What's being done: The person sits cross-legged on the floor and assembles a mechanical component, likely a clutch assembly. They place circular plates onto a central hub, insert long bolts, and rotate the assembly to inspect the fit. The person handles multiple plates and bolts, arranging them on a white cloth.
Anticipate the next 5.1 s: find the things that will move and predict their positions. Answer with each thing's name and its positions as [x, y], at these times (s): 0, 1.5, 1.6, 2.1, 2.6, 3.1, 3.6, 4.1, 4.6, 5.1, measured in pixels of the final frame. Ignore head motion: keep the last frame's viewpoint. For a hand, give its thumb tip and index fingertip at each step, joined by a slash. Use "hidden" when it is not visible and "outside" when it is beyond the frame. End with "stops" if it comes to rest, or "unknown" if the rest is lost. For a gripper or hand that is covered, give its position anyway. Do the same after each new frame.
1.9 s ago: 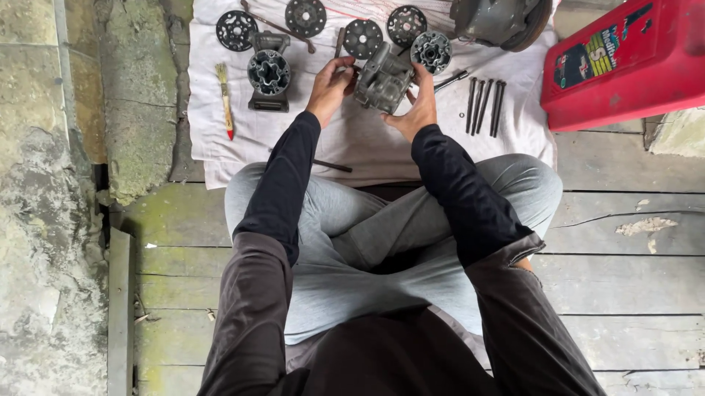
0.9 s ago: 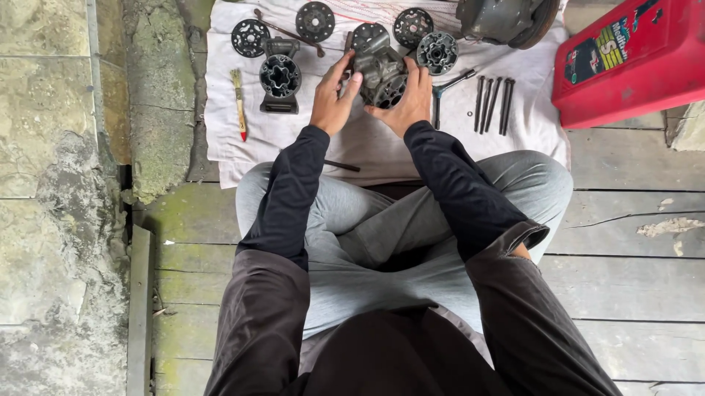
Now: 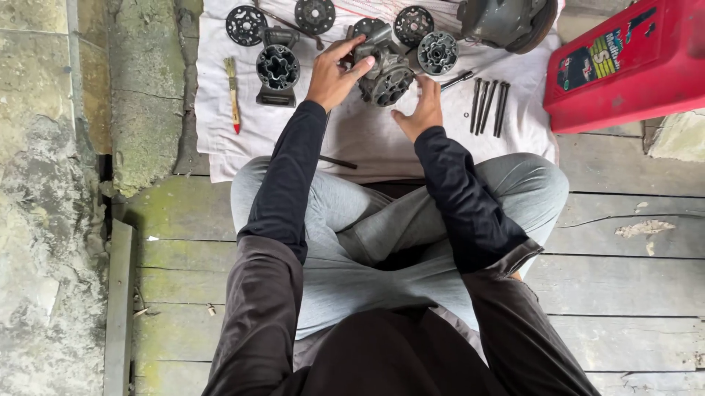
grey metal compressor cylinder block: [382, 69] [375, 76] [374, 74] [376, 79] [371, 74] [352, 62] [355, 62] [361, 68] [361, 68] [361, 74]
long T-handle socket wrench: [328, 112] [328, 112] [328, 112] [329, 102] [309, 88] [288, 75] [324, 79] [362, 88] [320, 93] [325, 107]
left hand: [372, 63]/[364, 37] [342, 51]/[349, 36] [329, 70]/[333, 60] [317, 112]/[314, 108] [308, 84]/[303, 75] [302, 74]/[295, 68] [331, 80]/[328, 79] [364, 88]/[361, 92] [324, 98]/[318, 104] [333, 129]/[325, 125]
right hand: [395, 111]/[419, 76] [365, 106]/[403, 58] [366, 107]/[401, 60] [367, 109]/[402, 62] [367, 106]/[395, 54] [359, 94]/[369, 35] [368, 80]/[381, 31] [392, 139]/[390, 106] [376, 106]/[403, 51] [363, 103]/[384, 53]

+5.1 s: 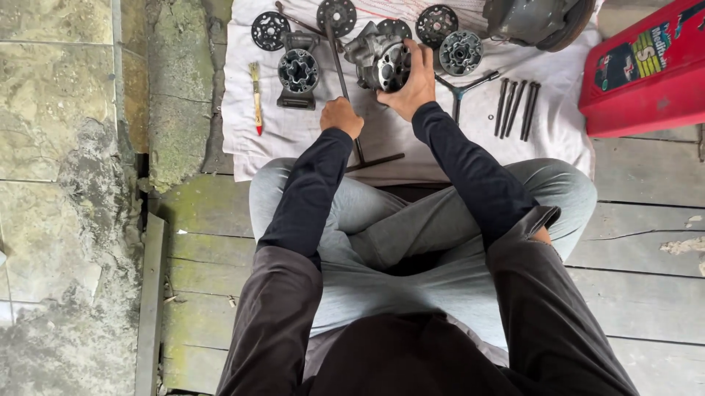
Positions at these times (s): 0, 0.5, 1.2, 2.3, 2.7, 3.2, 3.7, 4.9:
grey metal compressor cylinder block: [380, 61] [414, 66] [416, 83] [396, 89] [399, 95] [413, 94] [405, 96] [435, 88]
left hand: [352, 118]/[345, 113] [350, 69]/[365, 62] [377, 88]/[386, 95] [372, 92]/[382, 91] [372, 92]/[384, 92] [376, 95]/[388, 95] [377, 95]/[391, 96] [400, 99]/[401, 100]
right hand: [381, 91]/[405, 39] [418, 95]/[454, 44] [414, 120]/[462, 57] [389, 128]/[438, 75] [385, 130]/[441, 79] [395, 127]/[465, 78] [389, 130]/[451, 80] [411, 125]/[488, 84]

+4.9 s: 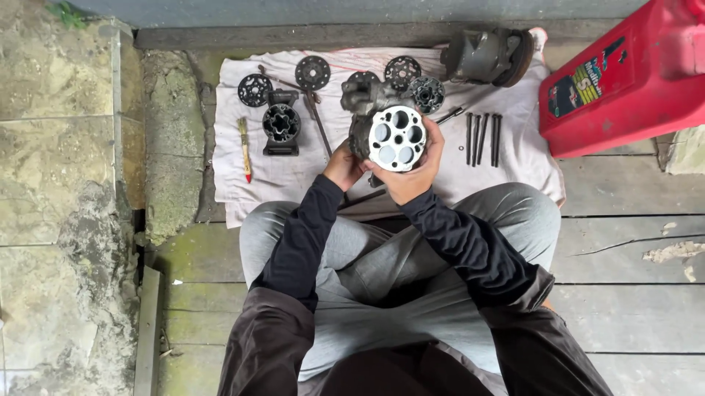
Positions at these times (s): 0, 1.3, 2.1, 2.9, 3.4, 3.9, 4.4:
grey metal compressor cylinder block: [384, 128] [380, 124] [379, 126] [374, 135] [369, 142] [374, 137] [380, 131]
left hand: [363, 139]/[364, 140] [357, 131]/[367, 134] [360, 133]/[358, 144] [351, 133]/[361, 136] [346, 135]/[361, 135] [351, 139]/[361, 141] [354, 143]/[359, 147]
right hand: [363, 162]/[424, 120] [358, 157]/[418, 116] [360, 161]/[421, 117] [352, 170]/[412, 126] [348, 175]/[406, 130] [353, 172]/[413, 127] [357, 167]/[420, 124]

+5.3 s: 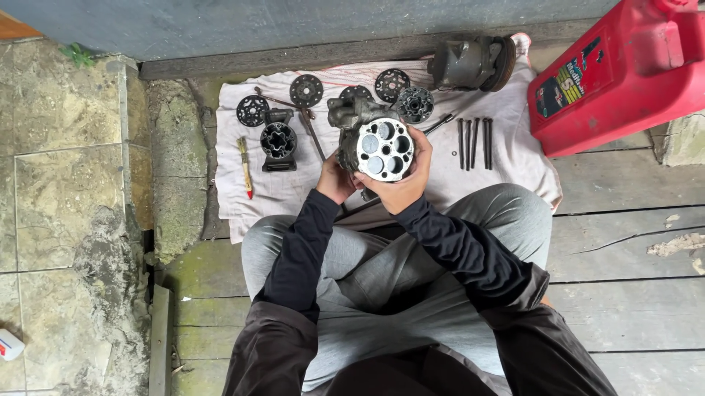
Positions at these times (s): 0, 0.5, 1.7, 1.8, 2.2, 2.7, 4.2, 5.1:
grey metal compressor cylinder block: [373, 140] [374, 140] [367, 154] [364, 157] [373, 143] [373, 145] [396, 128] [380, 137]
left hand: [347, 147]/[355, 158] [354, 152]/[356, 160] [350, 156]/[354, 157] [350, 156]/[354, 158] [341, 152]/[346, 160] [351, 154]/[356, 161] [295, 128]/[350, 126] [343, 139]/[360, 136]
right hand: [355, 175]/[412, 130] [353, 176]/[410, 130] [346, 191]/[403, 132] [342, 193]/[396, 136] [353, 179]/[407, 130] [352, 183]/[406, 133] [378, 152]/[435, 115] [360, 168]/[413, 126]

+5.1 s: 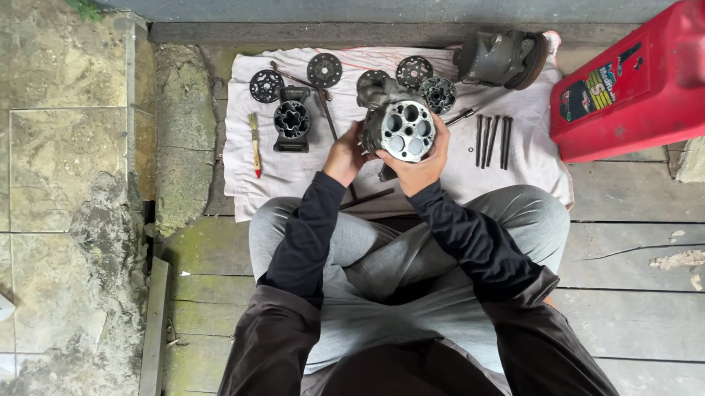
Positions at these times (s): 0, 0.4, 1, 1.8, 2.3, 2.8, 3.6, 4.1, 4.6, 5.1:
grey metal compressor cylinder block: [395, 122] [393, 133] [388, 143] [392, 136] [379, 143] [384, 136] stops
left hand: [354, 121]/[371, 119] [370, 134]/[378, 129] [360, 132]/[369, 133] [363, 128]/[374, 129] [369, 132]/[377, 130] stops
right hand: [375, 153]/[433, 114] [372, 168]/[431, 123] [367, 175]/[427, 124] [373, 173]/[433, 124] [361, 177]/[415, 129] [363, 167]/[417, 123] [363, 166]/[419, 121] [363, 168]/[417, 120] stops

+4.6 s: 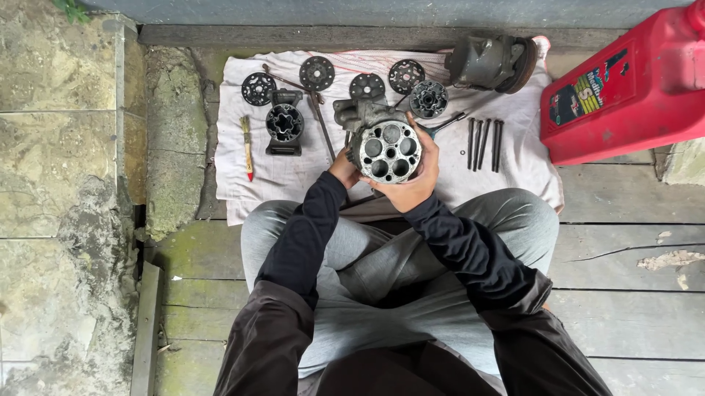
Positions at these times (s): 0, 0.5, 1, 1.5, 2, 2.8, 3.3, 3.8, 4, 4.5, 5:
grey metal compressor cylinder block: [380, 142] [377, 144] [384, 136] [407, 113] [380, 131] [372, 132] [374, 136] [376, 138] [380, 140] [382, 139] [377, 136]
left hand: [367, 140]/[371, 139] [368, 140]/[372, 139] [363, 141]/[367, 141] [352, 122]/[348, 109] [341, 107]/[366, 99] [338, 112]/[337, 106] [345, 119]/[340, 119] [351, 121]/[349, 126] [359, 120]/[359, 127] [357, 120]/[359, 129] [352, 120]/[352, 127]
right hand: [358, 175]/[414, 128] [358, 179]/[412, 130] [364, 173]/[422, 123] [447, 104]/[415, 100] [415, 112]/[378, 119] [412, 117]/[409, 110] [379, 139]/[386, 130] [383, 143]/[382, 136] [387, 142]/[382, 137] [390, 138]/[380, 126] [387, 138]/[395, 129]

